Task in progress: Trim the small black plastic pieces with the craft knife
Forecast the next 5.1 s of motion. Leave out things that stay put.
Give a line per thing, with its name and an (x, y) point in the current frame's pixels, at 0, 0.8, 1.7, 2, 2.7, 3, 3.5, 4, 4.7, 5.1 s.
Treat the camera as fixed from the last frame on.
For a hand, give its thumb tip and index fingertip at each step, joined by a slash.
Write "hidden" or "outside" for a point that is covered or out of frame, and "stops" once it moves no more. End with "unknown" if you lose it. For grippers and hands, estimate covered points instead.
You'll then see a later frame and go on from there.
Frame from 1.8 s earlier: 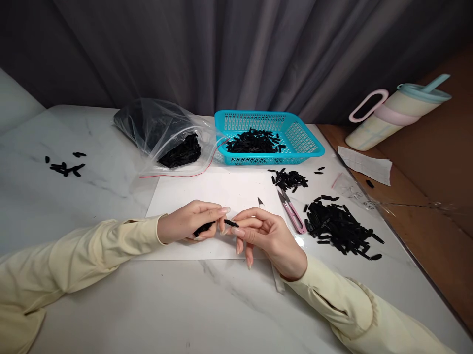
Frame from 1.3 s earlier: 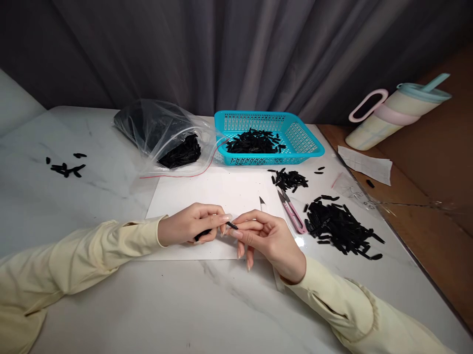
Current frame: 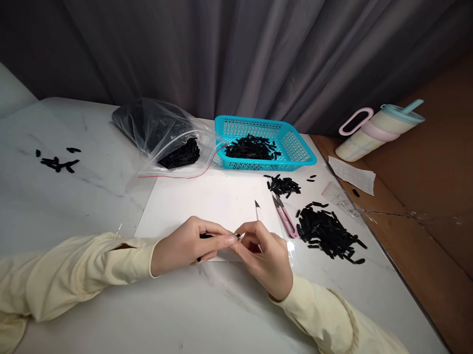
white craft knife: (260, 218) (267, 250) (302, 207) (309, 225) (313, 202) (306, 203) (303, 201) (308, 227) (261, 261) (266, 262)
handful of black plastic pieces: (205, 237) (198, 233) (199, 236) (198, 237) (198, 228) (198, 225) (198, 226) (198, 224) (199, 218) (199, 218)
small black plastic piece: (239, 236) (230, 229) (232, 232) (232, 234) (230, 222) (228, 220) (229, 220) (228, 218) (226, 211) (227, 210)
left hand: (235, 238)/(237, 253) (229, 225)/(230, 241) (230, 229)/(232, 243) (230, 230)/(234, 243) (226, 220)/(232, 230) (226, 218)/(231, 229) (225, 218)/(232, 229) (224, 216)/(227, 228) (225, 209)/(228, 223) (225, 208)/(232, 219)
right hand: (232, 236)/(239, 238) (265, 231)/(258, 206) (275, 213)/(278, 237) (261, 227)/(256, 230) (245, 221)/(253, 228) (241, 219)/(252, 230) (240, 218)/(249, 228) (238, 220)/(241, 232) (240, 227)/(230, 226) (241, 225)/(232, 222)

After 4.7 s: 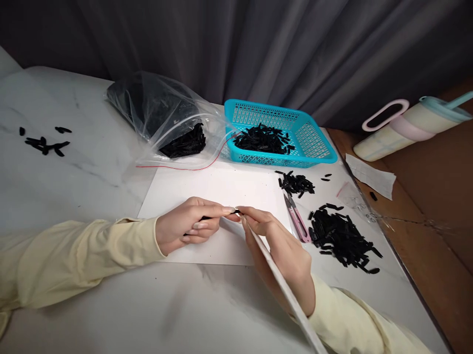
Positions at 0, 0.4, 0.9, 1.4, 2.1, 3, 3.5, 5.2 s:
white craft knife: (281, 281) (287, 282) (356, 213) (350, 222) (347, 224) (275, 278) (336, 209) (257, 252)
right hand: (251, 232)/(240, 230) (252, 230)/(243, 226) (257, 214)/(269, 227) (253, 218)/(258, 227) (254, 218)/(262, 231) (247, 229)/(238, 231) (262, 205)/(270, 218) unknown

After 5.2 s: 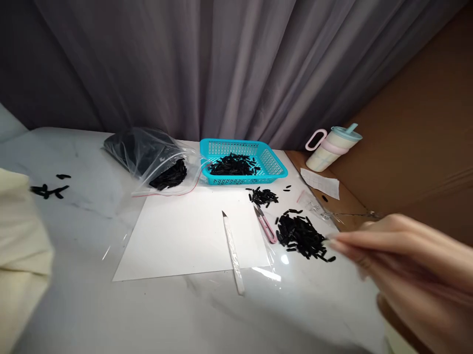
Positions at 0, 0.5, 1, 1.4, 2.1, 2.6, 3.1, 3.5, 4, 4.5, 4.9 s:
handful of black plastic pieces: hidden hidden (206, 221) (213, 241) (203, 250) (201, 250) stops
right hand: (334, 248)/(333, 254) (271, 235)/(274, 249) (217, 246)/(223, 248) (208, 246)/(219, 241) (220, 245)/(238, 254) (215, 250)/(238, 258) (218, 245)/(235, 256) (217, 246)/(231, 253) (220, 247)/(228, 252) (220, 245)/(228, 251) (221, 244)/(227, 251)

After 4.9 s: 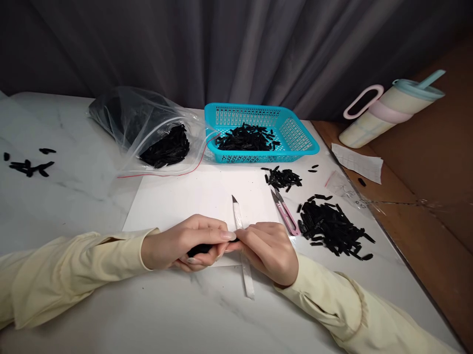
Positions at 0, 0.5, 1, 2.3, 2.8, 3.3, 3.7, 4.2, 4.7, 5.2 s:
handful of black plastic pieces: (200, 249) (199, 249) (198, 252) (197, 231) (201, 237) (198, 232) (198, 236) (200, 237) (203, 246) (200, 246)
left hand: (234, 234)/(217, 252) (234, 233)/(222, 254) (234, 233)/(226, 260) (227, 199)/(213, 236) (229, 204)/(197, 244) (231, 215)/(233, 238) (233, 225)/(232, 242) (233, 219)/(224, 248) (228, 222)/(220, 244) (228, 222)/(219, 242)
right hand: (230, 239)/(237, 246) (232, 239)/(235, 244) (239, 241)/(236, 237) (228, 224)/(217, 230) (234, 238)/(217, 225) (255, 234)/(240, 221) (245, 237)/(230, 222) (243, 227)/(227, 215) (239, 227)/(238, 222) (241, 223)/(243, 232)

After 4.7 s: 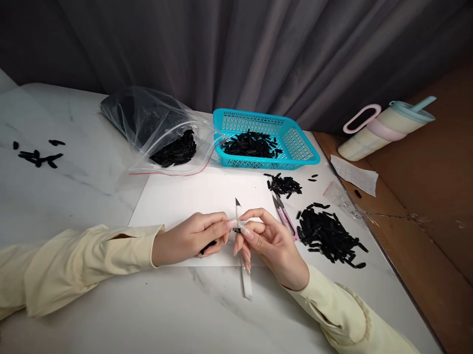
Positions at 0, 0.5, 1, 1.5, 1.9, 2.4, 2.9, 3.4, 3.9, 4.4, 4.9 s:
white craft knife: (243, 250) (243, 250) (243, 250) (243, 250) (243, 250) (243, 250) (270, 240) (307, 179) (309, 193) (318, 191) (321, 187)
handful of black plastic pieces: (208, 245) (206, 244) (206, 244) (205, 246) (206, 246) (208, 247) (206, 245) (204, 234) (208, 242) hidden hidden
small black plastic piece: (237, 230) (236, 230) (235, 231) (235, 232) (235, 231) (235, 233) (233, 233) (229, 222) (230, 229) (225, 210) (224, 211)
left hand: (234, 223)/(224, 244) (233, 224)/(223, 242) (233, 223)/(221, 241) (233, 225)/(224, 246) (233, 224)/(222, 246) (234, 228)/(218, 247) (234, 226)/(211, 245) (231, 218)/(210, 237) (232, 223)/(210, 241) (224, 204)/(200, 228) (223, 207)/(199, 229)
right hand: (244, 229)/(242, 223) (247, 225)/(247, 233) (244, 228)/(246, 238) (242, 226)/(242, 236) (242, 226)/(243, 237) (255, 214)/(250, 214) (265, 216)/(255, 210) (274, 196)/(273, 208) (258, 217)/(260, 223) (245, 213)/(251, 219) (246, 202)/(267, 217)

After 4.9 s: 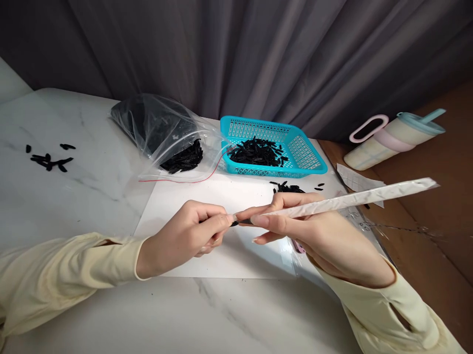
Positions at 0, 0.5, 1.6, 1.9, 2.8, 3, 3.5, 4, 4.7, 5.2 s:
white craft knife: (336, 204) (333, 203) (329, 203) (330, 206) (331, 206) (336, 206) hidden (300, 319) (258, 282) (258, 282)
handful of black plastic pieces: hidden hidden (206, 241) (204, 243) (204, 242) (203, 243) (250, 222) (281, 209) (219, 246) (210, 240)
left hand: (232, 218)/(209, 241) (231, 217)/(210, 242) (233, 219)/(206, 243) (233, 220)/(208, 245) (233, 221)/(206, 244) (233, 222)/(206, 245) (322, 226)/(305, 235) (319, 202)/(292, 217) (250, 217)/(243, 238) (240, 226)/(233, 241)
right hand: (259, 216)/(280, 233) (255, 217)/(274, 231) (261, 224)/(272, 232) (261, 226)/(269, 233) (264, 224)/(276, 235) (261, 226)/(271, 235) (433, 251)/(391, 248) (290, 265)/(268, 247) (236, 245)/(225, 246) (246, 248)/(243, 248)

